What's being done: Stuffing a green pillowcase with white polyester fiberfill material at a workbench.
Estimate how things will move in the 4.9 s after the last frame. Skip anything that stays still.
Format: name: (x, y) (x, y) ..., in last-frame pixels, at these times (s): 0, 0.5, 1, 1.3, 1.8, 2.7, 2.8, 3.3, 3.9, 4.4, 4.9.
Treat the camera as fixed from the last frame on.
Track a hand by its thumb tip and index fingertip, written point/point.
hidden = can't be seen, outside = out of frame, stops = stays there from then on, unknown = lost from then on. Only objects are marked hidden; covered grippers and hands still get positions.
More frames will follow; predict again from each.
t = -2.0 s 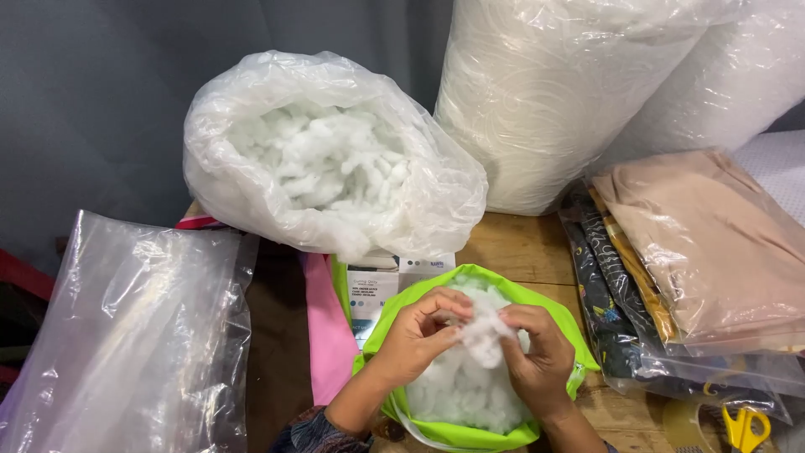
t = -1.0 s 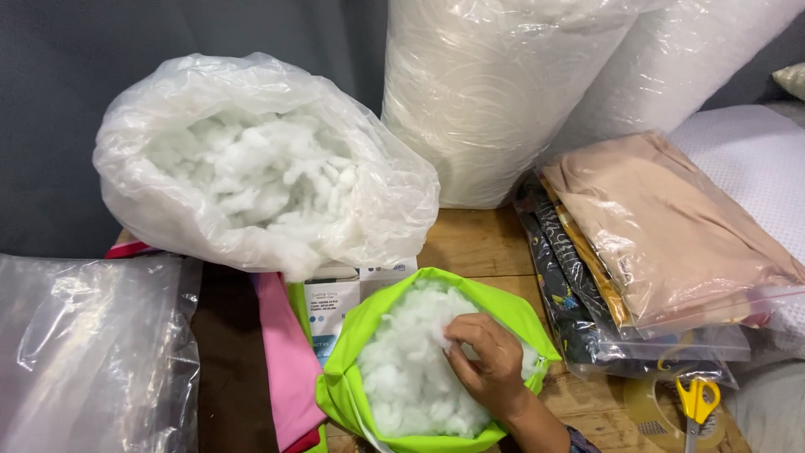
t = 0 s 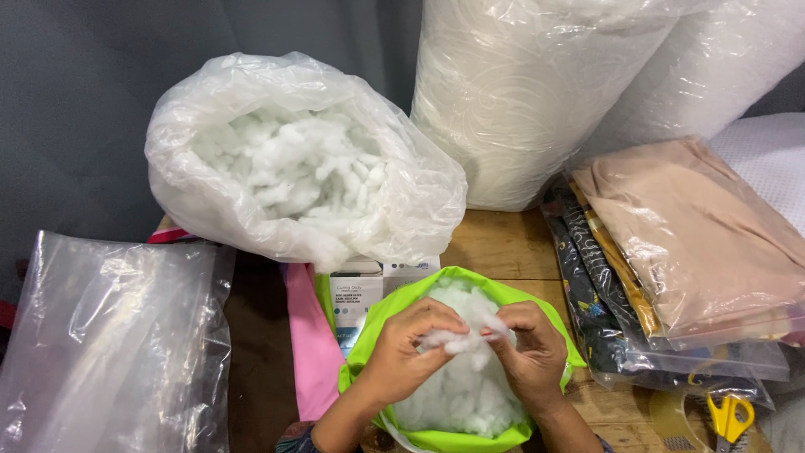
small white fiberfill clump: (467, 336) (543, 310) hidden hidden hidden hidden hidden hidden hidden hidden hidden
left hand: (462, 343)/(464, 331) (411, 326)/(421, 328) (441, 365)/(452, 351) (448, 358)/(431, 354) (452, 378)/(444, 339) (427, 382)/(448, 338) (426, 389)/(451, 337) (455, 358)/(445, 341) (420, 360)/(421, 339) (438, 340)/(444, 320) (445, 350)/(437, 325)
right hand: (487, 330)/(497, 330) (550, 311)/(559, 306) (472, 334)/(463, 325) (455, 356)/(455, 352) (488, 331)/(482, 324) (469, 371)/(478, 369) (448, 380)/(456, 379) (473, 341)/(467, 334) (482, 365)/(476, 324) (493, 345)/(482, 317) (457, 350)/(452, 330)

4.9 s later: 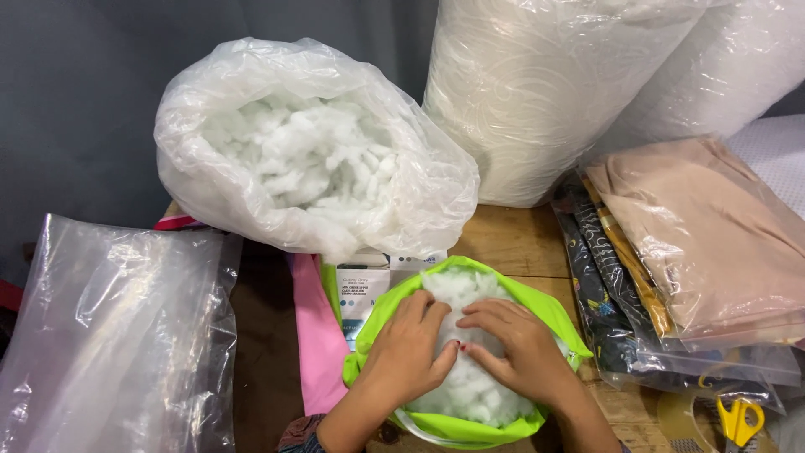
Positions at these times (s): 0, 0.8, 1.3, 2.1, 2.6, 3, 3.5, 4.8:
small white fiberfill clump: (335, 239) (335, 239) (335, 239) (335, 239) (335, 239) (335, 239) (335, 239) (398, 246)
left hand: (454, 346)/(446, 320) (452, 334)/(438, 315) (472, 384)/(460, 322) (464, 339)/(458, 313) (460, 390)/(443, 312) (451, 404)/(448, 302) (457, 396)/(445, 311) (368, 266)/(362, 242)
right hand: (466, 346)/(461, 326) (476, 341)/(462, 312) (462, 394)/(457, 321) (485, 338)/(472, 307) (466, 375)/(465, 300) (467, 367)/(456, 309) (453, 363)/(446, 311) (410, 259)/(402, 244)

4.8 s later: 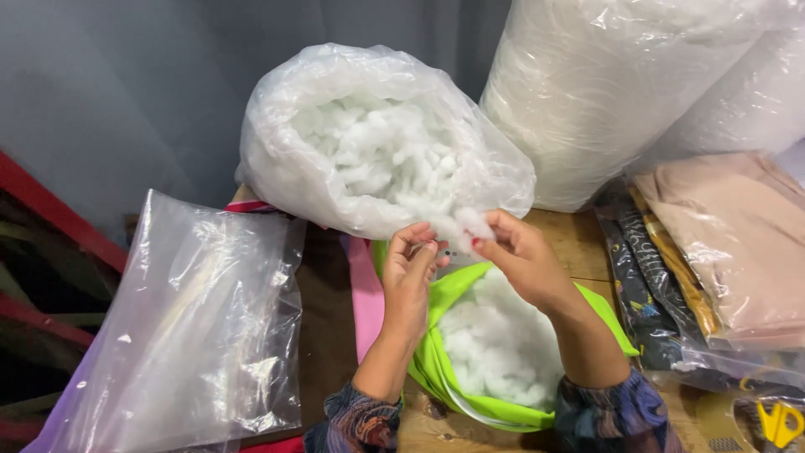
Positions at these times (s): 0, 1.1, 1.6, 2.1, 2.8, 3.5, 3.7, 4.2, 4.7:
small white fiberfill clump: (460, 230) (508, 291) (525, 286) (503, 313) (493, 305) hidden hidden hidden hidden
left hand: (435, 246)/(428, 225) (512, 300)/(510, 288) (490, 281)/(492, 280) (503, 314)/(514, 308) (491, 310)/(508, 303) (504, 316)/(537, 296) (521, 322)/(542, 296) (507, 321)/(523, 292) (473, 327)/(463, 319)
right hand: (473, 242)/(465, 228) (519, 319)/(527, 288) (577, 290)/(590, 276) (549, 300)/(538, 286) (576, 294)/(570, 282) (552, 309)/(560, 302) (548, 309)/(548, 299) (510, 340)/(511, 295) (519, 351)/(534, 297)

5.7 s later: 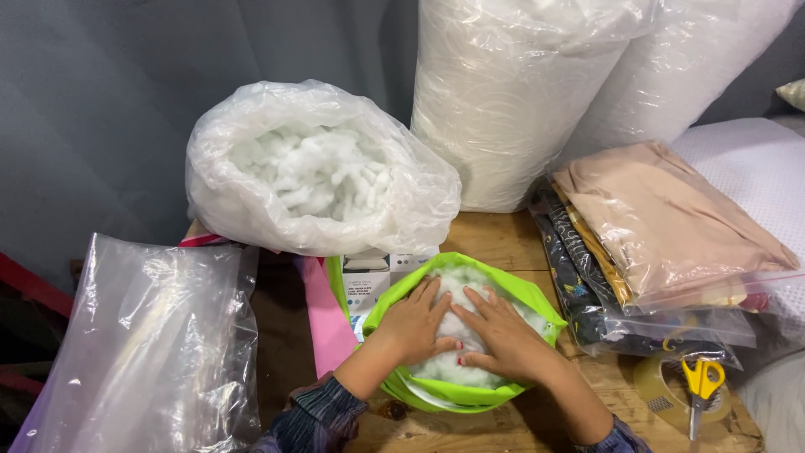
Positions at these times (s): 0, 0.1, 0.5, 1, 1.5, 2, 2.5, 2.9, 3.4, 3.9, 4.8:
left hand: (462, 346)/(449, 292) (456, 351)/(447, 295) (435, 359)/(438, 302) (452, 325)/(450, 288) (449, 339)/(441, 299) (462, 311)/(461, 275) (454, 317)/(448, 286) (470, 361)/(460, 293) (453, 379)/(446, 305) (459, 344)/(456, 305) (315, 181)/(304, 154)
right hand: (460, 365)/(452, 305) (464, 365)/(454, 305) (494, 360)/(467, 309) (463, 325)/(460, 288) (457, 336)/(461, 298) (469, 311)/(467, 272) (461, 318)/(463, 284) (466, 351)/(463, 293) (457, 365)/(462, 307) (461, 339)/(460, 300) (335, 178)/(327, 131)

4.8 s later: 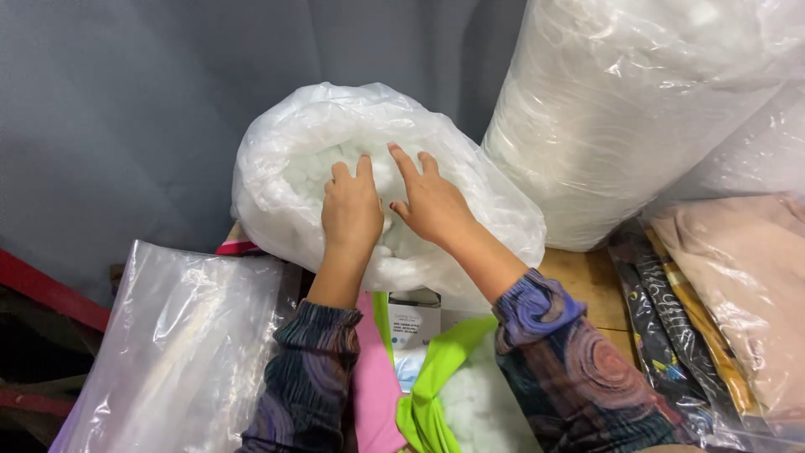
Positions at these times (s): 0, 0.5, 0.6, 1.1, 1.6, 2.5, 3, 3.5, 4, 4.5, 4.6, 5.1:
large white fiberfill clump: (384, 186) (423, 174) (443, 189) (553, 320) (519, 330) (496, 337) (504, 332) (484, 326) (460, 325) (456, 327) (466, 332) (502, 354)
left hand: (374, 207)/(365, 175) (402, 191)/(418, 153) (422, 203)/(434, 162) (520, 331)/(533, 298) (497, 337)/(492, 277) (516, 351)/(519, 329) (525, 364)/(513, 313) (489, 337)/(478, 313) (462, 334)/(464, 307) (458, 334)/(462, 305) (464, 342)/(471, 309) (504, 370)/(513, 332)
right hand: (398, 210)/(396, 154) (430, 202)/(426, 164) (446, 224)/(449, 169) (545, 331)/(559, 320) (527, 343)/(524, 325) (540, 381)/(527, 341) (530, 352)/(528, 340) (593, 332)/(601, 329) (583, 354)/(580, 345) (512, 394)/(504, 380) (494, 402)/(485, 378) (530, 382)/(536, 351)

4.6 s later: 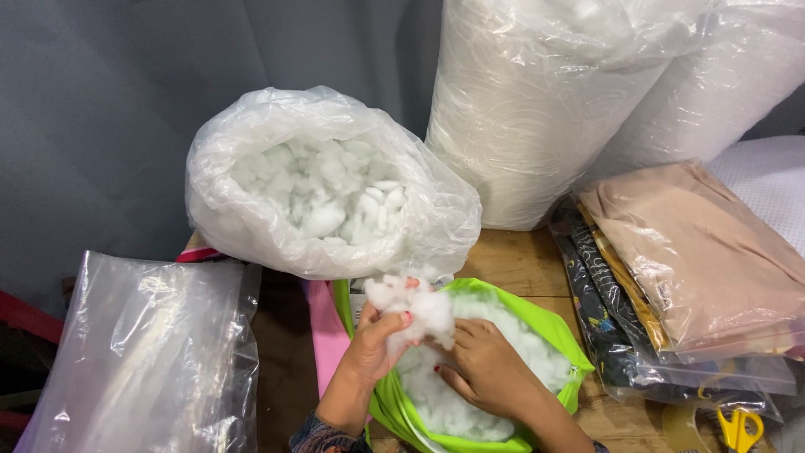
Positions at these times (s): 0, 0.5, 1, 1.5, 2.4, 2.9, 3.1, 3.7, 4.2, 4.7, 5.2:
large white fiberfill clump: (413, 308) (443, 322) (401, 306) (381, 309) (399, 315) (422, 314) (420, 315) (434, 328) (457, 336) (419, 315) (435, 323)
left hand: (410, 317)/(417, 288) (445, 336)/(451, 301) (411, 318)/(404, 291) (393, 319)/(388, 287) (410, 328)/(408, 294) (432, 322)/(430, 298) (426, 316)/(423, 294) (441, 342)/(439, 309) (464, 352)/(467, 313) (432, 327)/(426, 302) (444, 340)/(442, 307)
right hand: (441, 369)/(433, 348) (470, 345)/(473, 315) (519, 314)/(529, 293) (439, 341)/(434, 340) (428, 347)/(424, 345) (450, 360)/(455, 329) (465, 356)/(467, 320) (465, 340)/(466, 334) (478, 351)/(482, 336) (550, 315)/(556, 312) (489, 359)/(482, 353)

